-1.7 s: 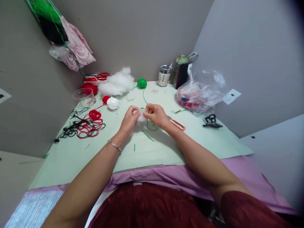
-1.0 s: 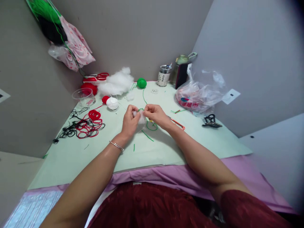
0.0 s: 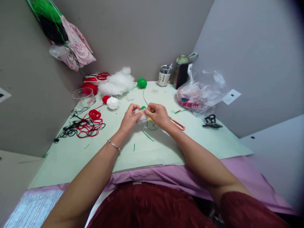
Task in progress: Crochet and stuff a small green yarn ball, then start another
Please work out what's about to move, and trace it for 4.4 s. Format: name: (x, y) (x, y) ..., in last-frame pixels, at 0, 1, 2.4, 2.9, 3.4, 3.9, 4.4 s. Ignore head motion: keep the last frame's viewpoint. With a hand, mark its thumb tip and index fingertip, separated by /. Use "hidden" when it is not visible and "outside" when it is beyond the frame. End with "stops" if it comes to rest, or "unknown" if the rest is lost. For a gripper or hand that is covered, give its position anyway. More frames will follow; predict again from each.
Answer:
right hand: (145, 111)/(150, 114) (144, 115)/(148, 116) (141, 111)/(148, 115) (144, 114)/(146, 116) (144, 113)/(148, 114) (143, 117)/(144, 117) (144, 113)/(149, 115)

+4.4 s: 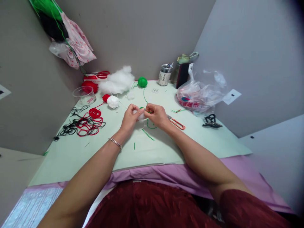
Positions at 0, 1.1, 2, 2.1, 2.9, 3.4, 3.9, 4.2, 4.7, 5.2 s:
left hand: (144, 108)/(138, 111) (147, 112)/(142, 112) (146, 110)/(141, 110) (145, 110)/(140, 110) (144, 106)/(140, 112) (142, 112)/(138, 109) (141, 107)/(140, 108) (142, 108)/(142, 105) (142, 111)/(137, 110) (143, 110)/(137, 110)
right hand: (145, 112)/(150, 114) (144, 108)/(150, 112) (144, 108)/(148, 112) (144, 109)/(147, 113) (144, 113)/(148, 114) (142, 113)/(144, 116) (142, 108)/(146, 115) (142, 105)/(147, 113) (141, 112)/(145, 115) (143, 111)/(145, 115)

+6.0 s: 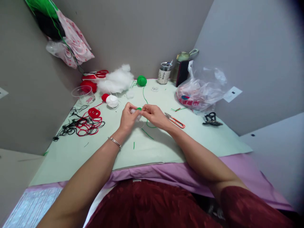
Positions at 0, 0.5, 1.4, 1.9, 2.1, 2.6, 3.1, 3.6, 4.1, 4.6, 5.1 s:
right hand: (141, 112)/(144, 115) (143, 109)/(147, 113) (143, 105)/(147, 106) (142, 109)/(148, 114) (143, 110)/(147, 114) (142, 113)/(148, 114) (143, 108)/(148, 112) (141, 116)/(144, 116) (146, 110)/(148, 111) (141, 112)/(144, 115) (143, 110)/(147, 113)

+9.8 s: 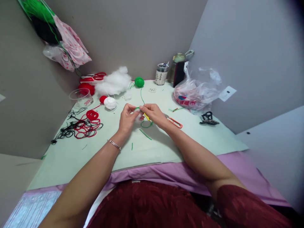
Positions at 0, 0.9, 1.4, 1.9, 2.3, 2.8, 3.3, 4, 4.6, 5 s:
left hand: (142, 110)/(135, 110) (138, 112)/(134, 110) (139, 108)/(138, 105) (140, 110)/(136, 107) (138, 108)/(137, 107) (139, 111)/(135, 108) (138, 107)/(135, 107) (136, 111)/(134, 110) (142, 111)/(137, 109) (137, 111)/(131, 111)
right hand: (139, 107)/(143, 115) (137, 117)/(139, 118) (142, 108)/(144, 112) (140, 111)/(142, 115) (139, 112)/(142, 115) (140, 112)/(142, 115) (137, 110)/(141, 115) (138, 114)/(138, 117) (141, 110)/(143, 115) (139, 118)/(140, 119)

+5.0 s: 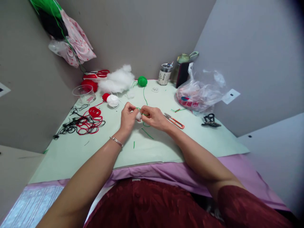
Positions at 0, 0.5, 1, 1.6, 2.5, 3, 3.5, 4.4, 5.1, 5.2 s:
small green crochet piece: (139, 110) hidden hidden (143, 108) (137, 108) (143, 106) (140, 105) (126, 99) (135, 103) (136, 104)
small tuft of white stuffing: (138, 117) (143, 108) (140, 107) (139, 110) (141, 112) (141, 111) (140, 112) (128, 108) (134, 112) (135, 113)
yellow-handled crochet hook: hidden (150, 115) hidden hidden hidden hidden hidden (150, 113) (156, 115) (154, 116)
left hand: (140, 110)/(134, 110) (144, 109)/(140, 108) (143, 109)/(137, 110) (142, 110)/(137, 108) (140, 111)/(137, 108) (140, 107)/(141, 106) (143, 107)/(142, 106) (129, 101)/(124, 98) (137, 105)/(136, 101) (138, 106)/(138, 102)
right hand: (142, 117)/(143, 118) (145, 108)/(149, 111) (143, 110)/(145, 114) (141, 109)/(145, 114) (142, 110)/(143, 116) (143, 110)/(146, 114) (141, 107)/(144, 113) (152, 113)/(149, 112) (147, 111)/(143, 114) (146, 111)/(141, 113)

